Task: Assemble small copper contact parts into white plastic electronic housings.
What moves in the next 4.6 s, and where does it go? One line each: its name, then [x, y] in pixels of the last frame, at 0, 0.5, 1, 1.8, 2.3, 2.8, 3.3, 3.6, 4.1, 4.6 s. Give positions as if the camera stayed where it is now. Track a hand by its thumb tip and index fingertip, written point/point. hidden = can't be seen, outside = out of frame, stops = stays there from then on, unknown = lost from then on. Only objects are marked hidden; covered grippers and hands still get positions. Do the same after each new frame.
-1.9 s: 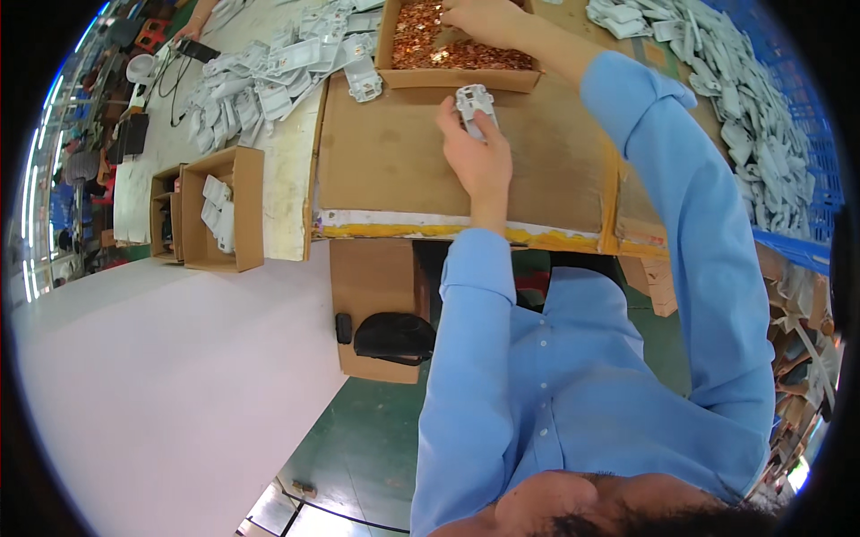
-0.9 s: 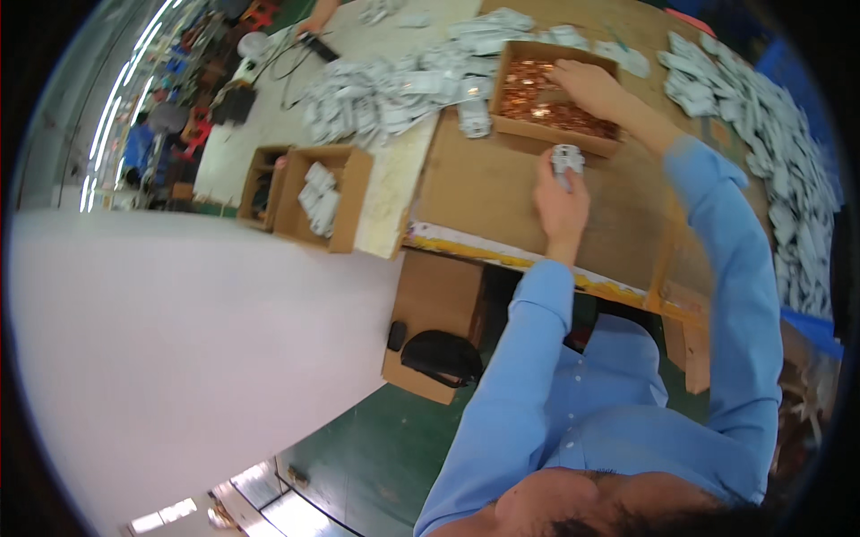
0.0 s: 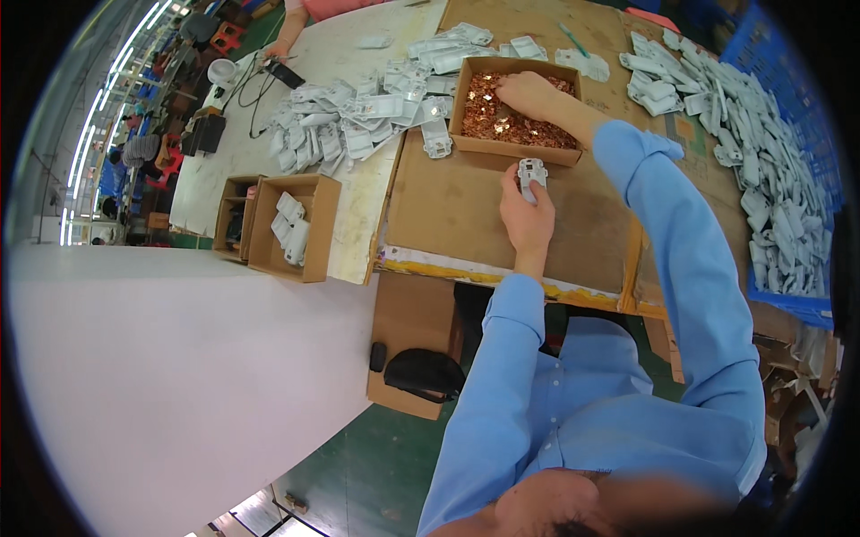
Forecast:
white plastic housing: [532, 179] [528, 179] [528, 178] [520, 175] [587, 261] [607, 315] [618, 329] [618, 328] [626, 334] [625, 336]
small copper contact: hidden hidden hidden [628, 194] [655, 282] [621, 304] [628, 319] [629, 323] hidden hidden
left hand: [533, 182]/[516, 167] [531, 180]/[515, 165] [531, 181]/[515, 164] [522, 176]/[508, 159] [595, 257]/[593, 245] [613, 320]/[607, 294] [613, 332]/[616, 306] [614, 327]/[615, 307] [628, 332]/[626, 318] [628, 336]/[627, 321]
right hand: [514, 99]/[510, 97] [510, 97]/[509, 95] [521, 97]/[521, 92] [631, 192]/[628, 190] [661, 281]/[658, 278] [623, 314]/[626, 309] [627, 325]/[638, 313] [632, 329]/[642, 318] [636, 332]/[645, 330] [637, 339]/[646, 332]

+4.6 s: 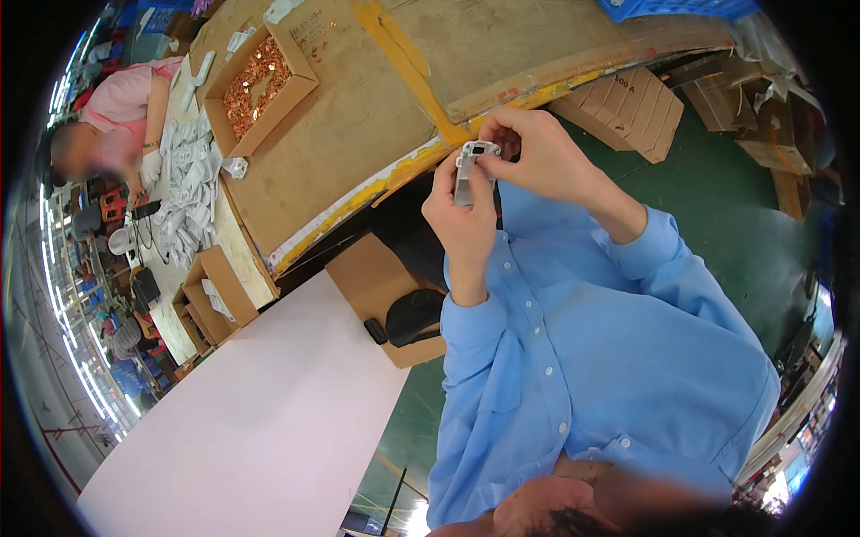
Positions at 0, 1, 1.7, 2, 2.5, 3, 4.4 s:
white plastic housing: [472, 168] [258, 199] [187, 204] hidden hidden hidden hidden
white plastic housing: hidden hidden outside outside [358, 214] [354, 203] [405, 242]
left hand: [476, 165]/[467, 152] [257, 201]/[249, 203] [195, 204]/[184, 216] [272, 195]/[258, 193] [358, 217]/[368, 208] [358, 205]/[357, 194] [416, 248]/[393, 222]
right hand: [486, 160]/[493, 146] outside outside outside [274, 98]/[272, 93] [284, 59]/[284, 56] [408, 234]/[403, 227]

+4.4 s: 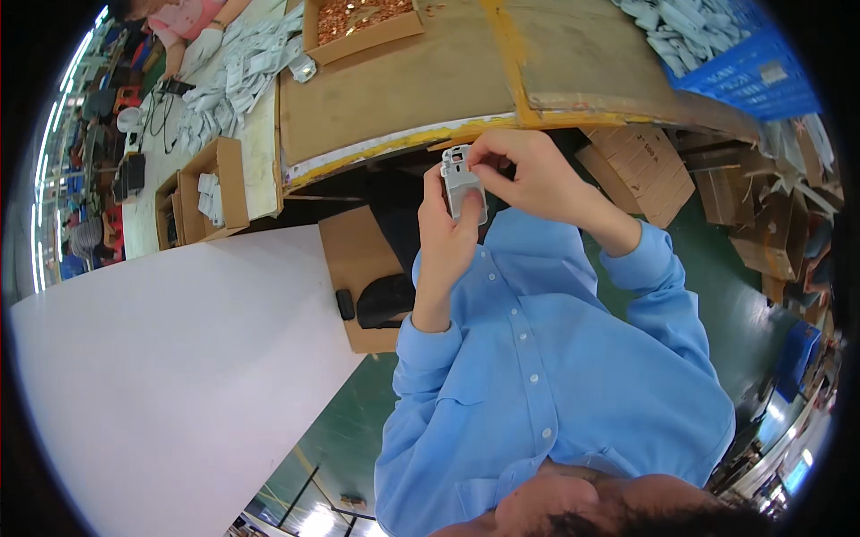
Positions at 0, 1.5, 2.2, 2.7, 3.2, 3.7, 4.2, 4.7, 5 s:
white plastic housing: [464, 183] [468, 186] [468, 187] [466, 180] [449, 173] [317, 128] hidden hidden hidden
left hand: [474, 190]/[458, 162] [470, 183]/[478, 179] [476, 188]/[479, 177] [474, 180]/[477, 171] [456, 175]/[458, 170] [306, 140]/[312, 143] [231, 119]/[224, 127] [374, 107]/[373, 104] [383, 107]/[380, 102]
right hand: [480, 168]/[478, 161] [479, 180]/[491, 167] [486, 179]/[495, 165] [480, 174]/[488, 160] [463, 166]/[468, 152] [490, 86]/[494, 85] [503, 78]/[508, 73] outside outside

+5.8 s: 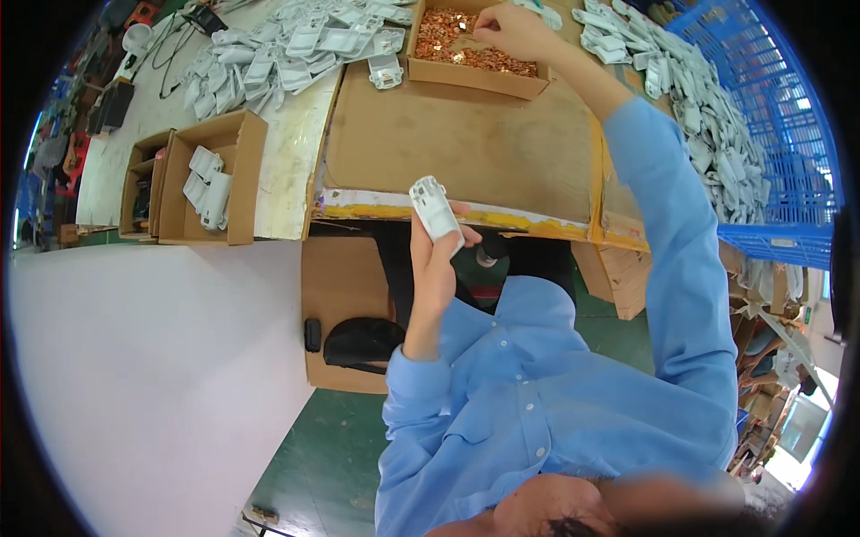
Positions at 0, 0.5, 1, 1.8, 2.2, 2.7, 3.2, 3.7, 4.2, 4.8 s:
white plastic housing: [435, 212] [447, 236] [449, 233] [458, 216] [518, 232] [539, 260] [547, 266] [542, 264] stops
small copper contact: hidden hidden hidden [471, 68] [537, 212] [549, 241] [554, 244] hidden hidden hidden
left hand: [455, 229]/[445, 191] [456, 250]/[463, 226] [460, 247]/[465, 223] [462, 227]/[459, 194] [520, 246]/[524, 206] [545, 270]/[552, 236] [548, 263]/[555, 245] [542, 254]/[546, 247] [547, 257]/[547, 253] [544, 261]/[546, 255]
right hand: [478, 36]/[484, 33] [473, 32]/[480, 27] [469, 36]/[477, 29] [477, 73]/[487, 74] [551, 225]/[556, 222] [564, 252]/[565, 248] [561, 253]/[569, 241] [558, 257]/[564, 241] [554, 257]/[560, 245] [549, 260]/[556, 248]

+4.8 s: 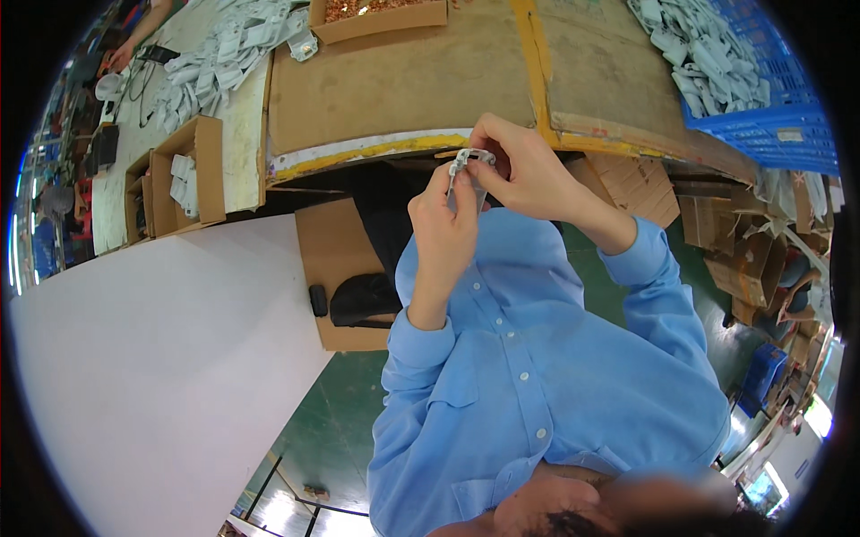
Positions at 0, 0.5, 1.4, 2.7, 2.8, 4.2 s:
white plastic housing: [464, 172] [465, 174] [466, 178] [171, 104] [175, 100] hidden
white plastic housing: outside outside outside outside outside [518, 26]
left hand: [467, 170]/[477, 166] [466, 172]/[474, 169] [473, 181]/[477, 170] [182, 98]/[171, 111] [184, 95]/[167, 110] [257, 94]/[254, 89]
right hand: [475, 168]/[482, 155] [476, 169]/[484, 153] [482, 171]/[487, 156] outside outside [532, 52]/[535, 48]

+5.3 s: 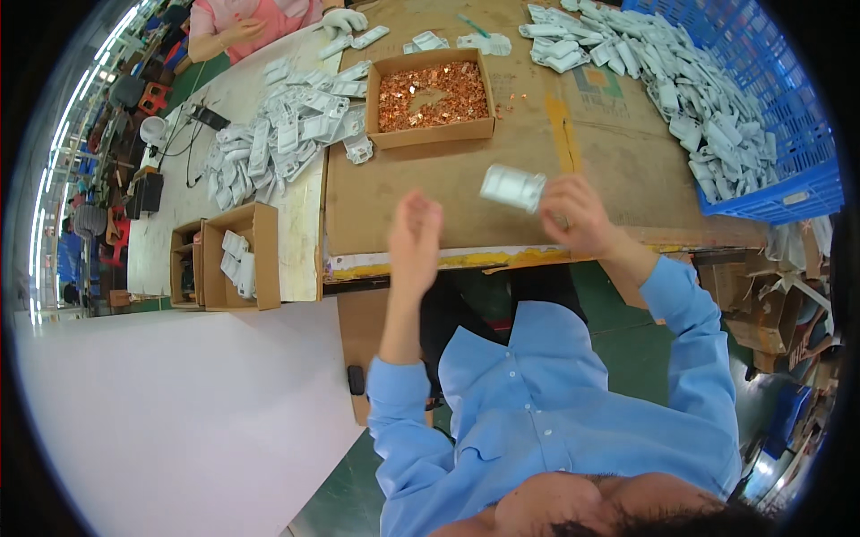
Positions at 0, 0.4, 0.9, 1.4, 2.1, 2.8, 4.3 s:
white plastic housing: [513, 188] [474, 265] [478, 293] [461, 291] [454, 291] [459, 284] [532, 303]
small copper contact: hidden hidden hidden hidden hidden [436, 104] [531, 286]
left hand: [434, 207]/[426, 193] [458, 281]/[452, 248] [502, 318]/[484, 281] [487, 314]/[466, 282] [480, 313]/[459, 283] [480, 305]/[459, 273] [526, 292]/[531, 275]
right hand: [546, 212]/[547, 207] [505, 247]/[497, 234] [432, 85]/[430, 81] [437, 88]/[431, 87] [432, 86]/[432, 81] [442, 108]/[447, 106] [539, 288]/[545, 269]

